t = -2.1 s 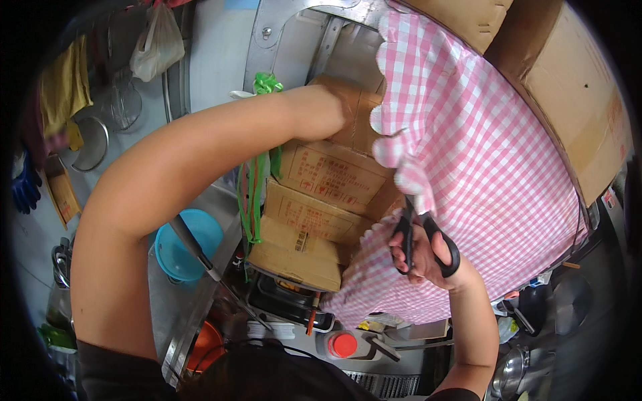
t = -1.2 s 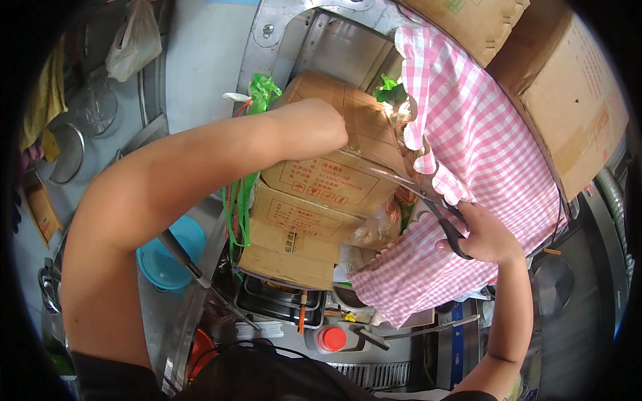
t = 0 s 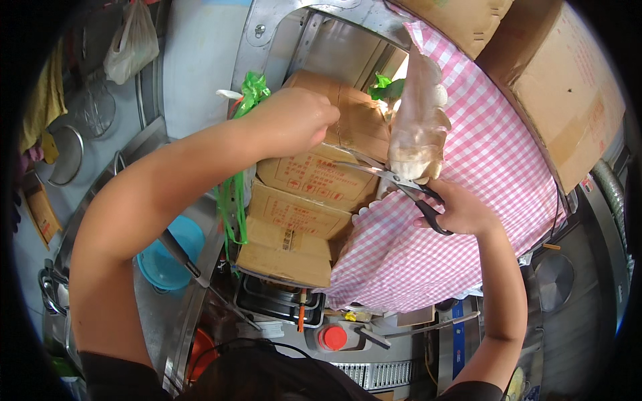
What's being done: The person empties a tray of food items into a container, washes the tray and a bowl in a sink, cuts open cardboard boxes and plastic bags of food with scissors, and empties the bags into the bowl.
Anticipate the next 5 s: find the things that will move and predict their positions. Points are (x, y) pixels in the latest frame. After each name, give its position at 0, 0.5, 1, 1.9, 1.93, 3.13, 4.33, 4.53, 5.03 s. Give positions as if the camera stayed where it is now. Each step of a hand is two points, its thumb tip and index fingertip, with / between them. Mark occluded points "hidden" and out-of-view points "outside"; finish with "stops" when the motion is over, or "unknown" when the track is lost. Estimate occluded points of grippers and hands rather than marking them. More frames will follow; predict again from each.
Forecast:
black-handled scissors: (403, 184) (393, 184) (384, 192) (381, 206) (383, 205) (355, 201) (373, 170) (373, 182) (382, 190)
cardboard box with red print: (326, 148) (326, 153) (326, 153) (326, 151) (328, 149) (314, 160) (324, 149) (328, 153) (326, 155)
pink checkered cloth: (476, 175) (473, 178) (475, 189) (469, 198) stops
left hand: (319, 126)/(318, 122) (260, 120)/(264, 118) (228, 153)/(231, 152) (307, 134)/(312, 122) (308, 135)/(313, 123) (324, 139)/(325, 136) (334, 118)/(333, 117) (330, 94)/(328, 97) (306, 82)/(309, 68)
right hand: (420, 221)/(422, 189) (409, 216)/(425, 204) (393, 228)/(416, 215) (374, 221)/(392, 238) (375, 218)/(387, 239) (376, 189)/(357, 239) (375, 207)/(386, 213) (382, 211)/(388, 214) (375, 208)/(388, 224)

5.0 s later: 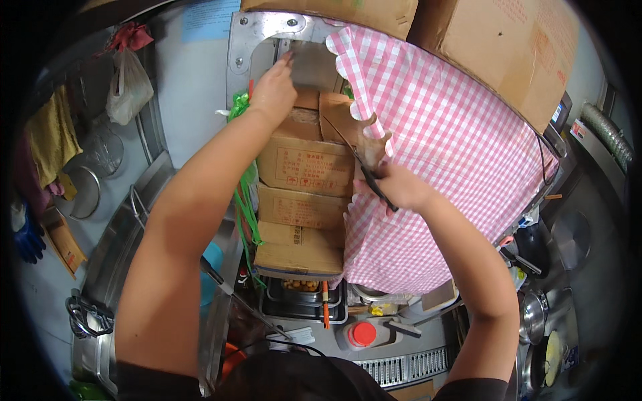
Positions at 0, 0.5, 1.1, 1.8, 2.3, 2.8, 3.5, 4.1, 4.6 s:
black-handled scissors: (363, 168) (357, 235) (189, 325) hidden hidden hidden hidden hidden hidden
cardboard box with red print: (309, 148) (275, 163) (275, 163) (275, 163) (275, 163) (297, 142) (315, 148) (306, 144) (314, 147)
left hand: (284, 95)/(284, 83) (276, 158)/(284, 133) (180, 331)/(174, 318) unknown
right hand: (359, 184)/(376, 197) (373, 292)/(368, 279) (203, 317)/(183, 301) (229, 299)/(220, 287) (301, 292)/(298, 284) (314, 140)/(324, 120) (318, 133)/(311, 132) (310, 127)/(318, 131) (345, 97)/(353, 99)

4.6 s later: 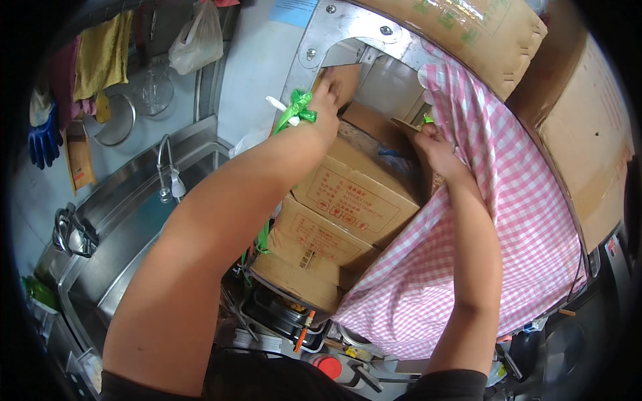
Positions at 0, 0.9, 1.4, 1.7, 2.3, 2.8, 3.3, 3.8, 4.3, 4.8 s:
cardboard box with red print: (361, 178) (366, 177) (365, 182) (369, 180) (352, 186) (356, 185) (350, 193) (334, 202) (331, 217) (331, 217)
clear lotus root bag with blue label: hidden hidden hidden hidden hidden hidden (349, 188) (349, 188) (314, 186) (297, 285)
left hand: (325, 130)/(326, 118) (385, 142)/(369, 115) (387, 136)/(378, 109) (360, 189)/(356, 165) (339, 207)/(350, 167) (333, 197)/(344, 180) (329, 206)/(337, 192) (287, 284)/(299, 261) (252, 333)/(260, 320) (224, 322)/(263, 314)
right hand: (412, 138)/(420, 143) (425, 117)/(433, 113) (432, 106)/(421, 106) (416, 113)/(410, 121) (368, 224)/(387, 185) (368, 218)/(385, 191) (363, 227)/(377, 210) (312, 289)/(322, 263) (345, 173)/(349, 173) (389, 271)/(391, 265)

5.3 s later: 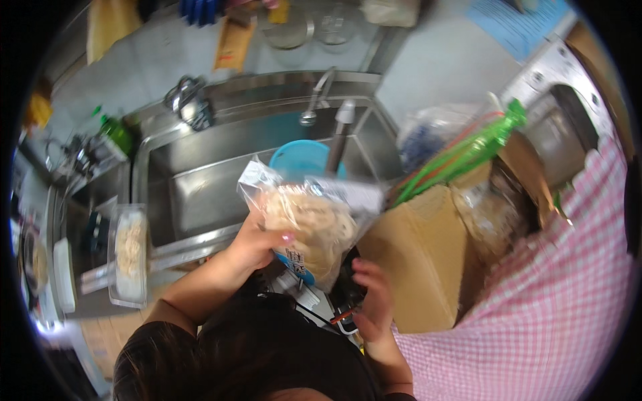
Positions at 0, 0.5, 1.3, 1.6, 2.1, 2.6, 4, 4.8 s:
clear lotus root bag with blue label: (309, 226) (201, 279) (216, 334) (190, 353) outside outside outside hidden
left hand: (291, 233)/(302, 201) (213, 268)/(225, 257) (232, 340)/(239, 340) (246, 353)/(247, 347) (174, 376)/(170, 366) (122, 381)/(118, 379) outside unknown
right hand: (349, 312)/(355, 274) (269, 274)/(267, 270) (240, 352)/(253, 345) (238, 355)/(250, 349) (165, 381)/(168, 376) (109, 383)/(110, 378) outside unknown

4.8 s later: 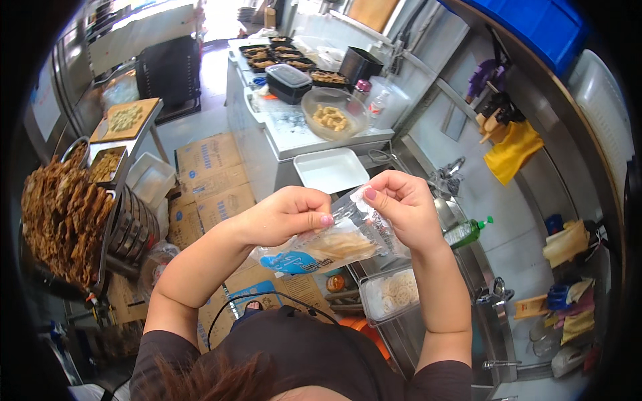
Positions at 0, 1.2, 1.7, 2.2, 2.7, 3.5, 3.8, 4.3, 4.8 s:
clear lotus root bag with blue label: (326, 244) (389, 314) (446, 375) outside outside (509, 338) (478, 339) (470, 345) (475, 369)
left hand: (332, 216)/(315, 231) (359, 285)/(371, 274) (402, 367)/(402, 366) outside outside (476, 326)/(474, 331) (465, 322)/(464, 326) (464, 327)/(463, 332) (472, 359)/(470, 360)
right hand: (364, 192)/(359, 194) (345, 313)/(354, 315) (426, 375)/(417, 377) outside outside (492, 358)/(486, 360) (467, 351)/(468, 350) (450, 362)/(451, 359) (441, 362)/(442, 359)

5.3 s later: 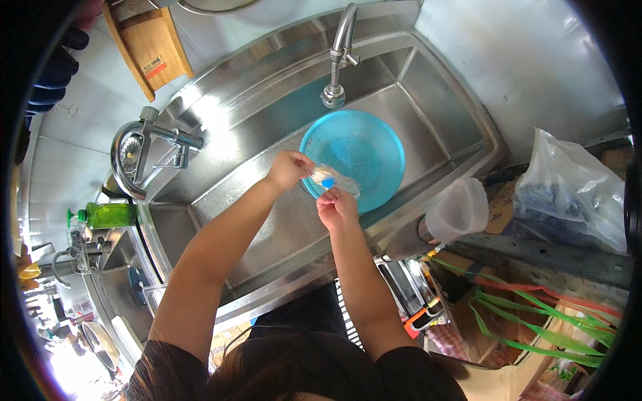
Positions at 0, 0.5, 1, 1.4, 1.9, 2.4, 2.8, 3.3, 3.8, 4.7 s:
clear lotus root bag with blue label: (329, 181) (342, 156) (284, 195) (220, 299) outside outside outside outside hidden hidden
clear lotus root bag with blue label: (581, 345) (581, 345) (581, 345) (581, 345) (581, 345) (581, 345) (581, 345) (581, 345) (581, 345) outside
left hand: (308, 171)/(313, 164) (318, 144)/(320, 139) (267, 228)/(268, 224) (267, 320)/(256, 304) (234, 393)/(228, 391) outside outside (255, 366)/(255, 362) (257, 350)/(257, 345) outside
right hand: (334, 185)/(339, 187) (375, 164)/(373, 159) (351, 205)/(331, 201) (298, 245)/(291, 219) (236, 392)/(220, 380) outside outside (279, 397)/(275, 389) outside unknown

